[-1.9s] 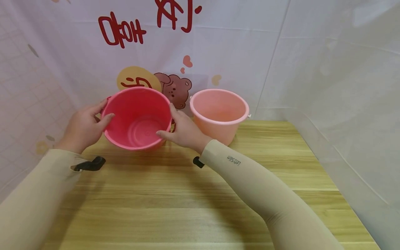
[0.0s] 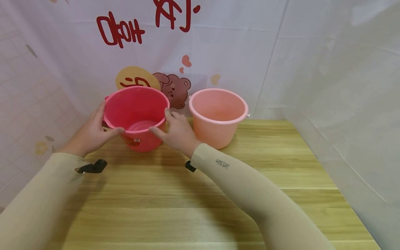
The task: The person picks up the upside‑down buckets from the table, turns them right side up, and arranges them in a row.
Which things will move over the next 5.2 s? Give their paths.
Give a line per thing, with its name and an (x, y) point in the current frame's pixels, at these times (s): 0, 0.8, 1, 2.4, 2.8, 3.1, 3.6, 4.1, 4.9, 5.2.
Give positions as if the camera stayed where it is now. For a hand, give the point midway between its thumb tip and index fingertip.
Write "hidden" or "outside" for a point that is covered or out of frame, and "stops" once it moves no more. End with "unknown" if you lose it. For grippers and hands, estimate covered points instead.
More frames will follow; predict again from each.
dark pink bucket with sticker: (138, 119) (146, 120) (147, 120) (152, 117) (153, 117) (155, 116) (157, 116) stops
left hand: (118, 114) (124, 110) (124, 110) (131, 106) (132, 105) (133, 105) (135, 104) stops
right hand: (157, 118) (160, 115) (160, 115) (165, 112) (165, 111) (167, 111) (169, 110) (170, 110) (171, 109) (168, 115)

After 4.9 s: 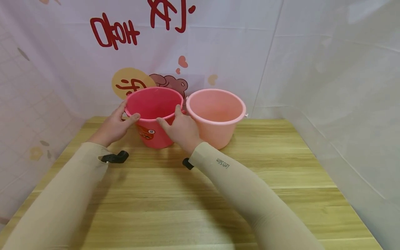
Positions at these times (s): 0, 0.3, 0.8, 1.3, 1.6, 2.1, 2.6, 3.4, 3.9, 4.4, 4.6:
left hand: (133, 105) (131, 105) (141, 117) (167, 144) (172, 151) (178, 155) stops
right hand: (167, 111) (165, 117) (194, 143) (214, 146) (216, 149) (217, 151) (217, 154) unknown

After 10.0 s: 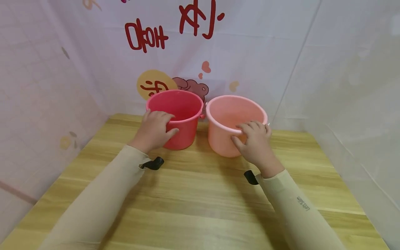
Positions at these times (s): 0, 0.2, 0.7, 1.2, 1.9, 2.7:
light pink bucket: (235, 126) (235, 125) (242, 125) (247, 124) (251, 123) (253, 120)
left hand: (176, 125) (173, 129) (172, 131) (172, 132) (176, 145) unknown
right hand: (234, 133) (237, 137) (245, 142) (252, 142) (252, 141) (282, 127)

